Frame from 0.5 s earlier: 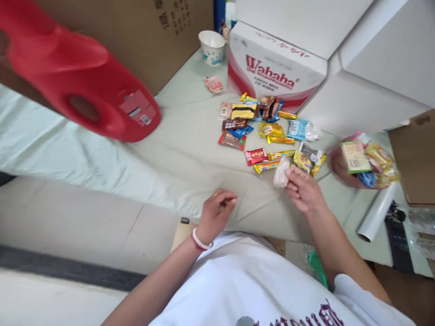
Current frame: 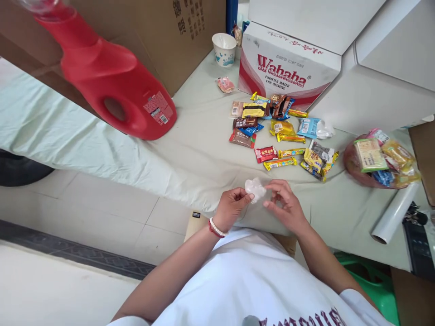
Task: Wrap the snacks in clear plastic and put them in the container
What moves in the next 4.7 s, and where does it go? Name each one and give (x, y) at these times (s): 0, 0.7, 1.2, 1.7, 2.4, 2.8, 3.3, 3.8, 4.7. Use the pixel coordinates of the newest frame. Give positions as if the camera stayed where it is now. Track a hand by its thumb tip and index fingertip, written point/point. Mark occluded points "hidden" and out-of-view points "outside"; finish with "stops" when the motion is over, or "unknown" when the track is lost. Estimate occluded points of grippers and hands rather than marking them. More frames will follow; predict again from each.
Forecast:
clear plastic sheet: (255, 189) (261, 201) (255, 198) (256, 194) (244, 185) (248, 191) (254, 194) (248, 191) (254, 188)
left hand: (257, 194)/(249, 202) (242, 193)/(239, 194) (247, 191)/(244, 199) (227, 184)/(222, 185) (247, 190)/(243, 198) (247, 185)/(245, 195) (256, 195)/(252, 200) (227, 189)/(222, 190) (219, 175)/(218, 184)
right hand: (263, 199)/(263, 190) (276, 189)/(278, 191) (267, 191)/(263, 189) (294, 185)/(292, 185) (283, 212)/(272, 208) (279, 222)/(266, 221) (273, 197)/(268, 189) (268, 188)/(268, 190) (289, 190)/(289, 191)

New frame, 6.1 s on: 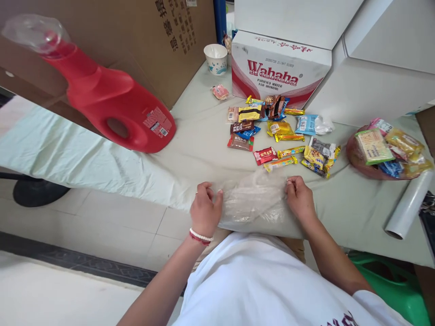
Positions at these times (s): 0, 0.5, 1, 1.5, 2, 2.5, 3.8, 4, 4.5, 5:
clear plastic sheet: (253, 197) (268, 207) (255, 199) (255, 191) (256, 195) (256, 195) (248, 196) (246, 189) (237, 180) (240, 176)
golden yellow snack packet: (279, 129) (279, 129) (279, 129) (279, 129) (279, 129) (266, 151) (249, 192) (249, 192) (245, 191) (240, 186)
left hand: (220, 191)/(215, 187) (265, 227)/(262, 199) (222, 177)/(225, 186) (233, 189)/(236, 181) (236, 207)/(232, 183) (239, 212)/(228, 179) (222, 220)/(229, 217) (219, 201)/(222, 205) (216, 184)/(214, 193) (240, 203)/(251, 191)
right hand: (289, 182)/(288, 183) (289, 185)/(287, 185) (289, 184)/(288, 187) (289, 188)/(288, 191) (297, 145)/(295, 136) (266, 160)/(262, 143) (278, 223)/(271, 222) (276, 199)/(273, 201) (256, 187)/(248, 183) (247, 189)/(240, 183)

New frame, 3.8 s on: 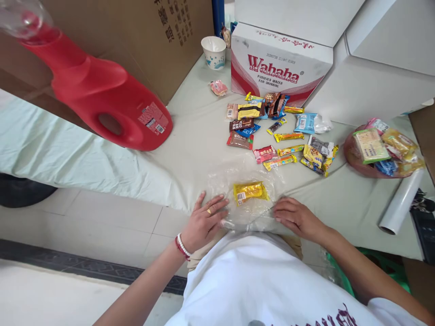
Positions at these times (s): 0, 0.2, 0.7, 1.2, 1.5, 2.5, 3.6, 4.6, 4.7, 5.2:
clear plastic sheet: (247, 195) (246, 188) (237, 179) (240, 175) (244, 179) (244, 189) (257, 184) (394, 163) (393, 163) (398, 162)
golden yellow snack packet: (250, 191) (250, 191) (245, 190) (240, 185) (250, 189) (243, 189) (257, 184) (394, 163) (393, 163) (398, 162)
left hand: (222, 219)/(229, 216) (219, 201)/(222, 204) (215, 183)/(213, 192) (240, 202)/(251, 190) (244, 198)/(251, 188) (223, 184)/(219, 179) (255, 185)/(248, 183) (239, 195)/(236, 188) (239, 195)/(236, 188) (235, 195)/(238, 192)
right hand: (278, 222)/(271, 221) (277, 198)/(273, 200) (256, 186)/(248, 183) (247, 188)/(239, 182) (248, 161)/(248, 149) (253, 199)/(239, 195) (265, 190)/(258, 188) (412, 154)/(402, 157) (412, 156)/(404, 157) (422, 141)/(415, 137)

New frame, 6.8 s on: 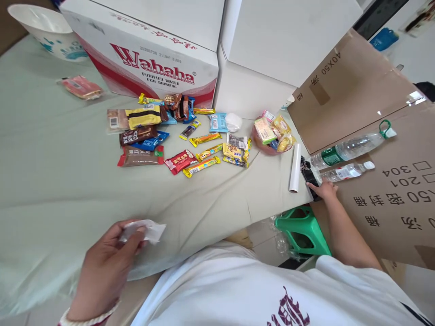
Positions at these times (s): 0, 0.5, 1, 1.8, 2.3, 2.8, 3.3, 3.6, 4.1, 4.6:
clear plastic sheet: (145, 232) hidden hidden (178, 227) (181, 225) (178, 227) (188, 222) (185, 219) (175, 220) (178, 209)
right hand: (308, 181)/(320, 179) (303, 184)/(312, 183) (281, 193)/(278, 191) (183, 223)/(190, 218) (186, 216)/(194, 212) (183, 230)/(187, 230) (208, 201)/(214, 201) (205, 203)/(203, 192) (196, 207)/(197, 207) (200, 189)/(204, 191)

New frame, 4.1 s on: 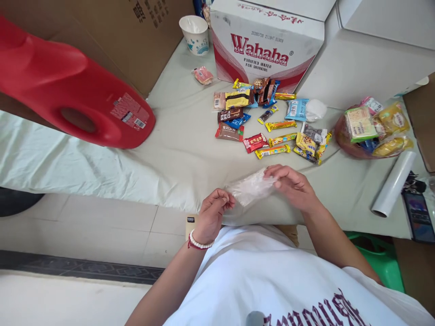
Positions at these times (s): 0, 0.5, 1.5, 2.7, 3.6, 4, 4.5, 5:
clear plastic sheet: (251, 188) (258, 180) (269, 197) (254, 185) (254, 183) (245, 176) (251, 181) (255, 186)
left hand: (228, 198)/(228, 202) (254, 196)/(232, 175) (250, 190)/(251, 186) (221, 167)/(215, 170) (215, 178)/(219, 180) (222, 163)/(223, 171) (215, 163)/(212, 164) (228, 181)/(236, 178)
right hand: (274, 184)/(272, 185) (279, 170)/(279, 173) (279, 161)/(273, 167) (290, 155)/(293, 160) (302, 176)/(295, 175) (259, 160)/(259, 163) (285, 158)/(286, 159) (276, 172)/(271, 172)

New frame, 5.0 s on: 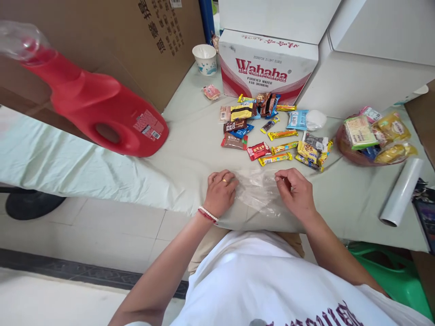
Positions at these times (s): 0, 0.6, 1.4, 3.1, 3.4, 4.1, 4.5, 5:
clear plastic sheet: (258, 192) (267, 193) (263, 188) (260, 192) stops
dark brown snack bar: (235, 125) (235, 125) (235, 125) (273, 114) (267, 111) (255, 105) (248, 112) (244, 121)
pale yellow snack packet with black stripe: (242, 111) (242, 111) (242, 111) (242, 111) (242, 111) (242, 124) (240, 126) (231, 131)
left hand: (232, 187)/(240, 184) (237, 206)/(237, 182) (207, 161)/(205, 159) (247, 191)/(242, 172) stops
right hand: (277, 178)/(273, 178) (246, 199)/(239, 194) (235, 215)/(230, 196) (272, 110)/(268, 117) unknown

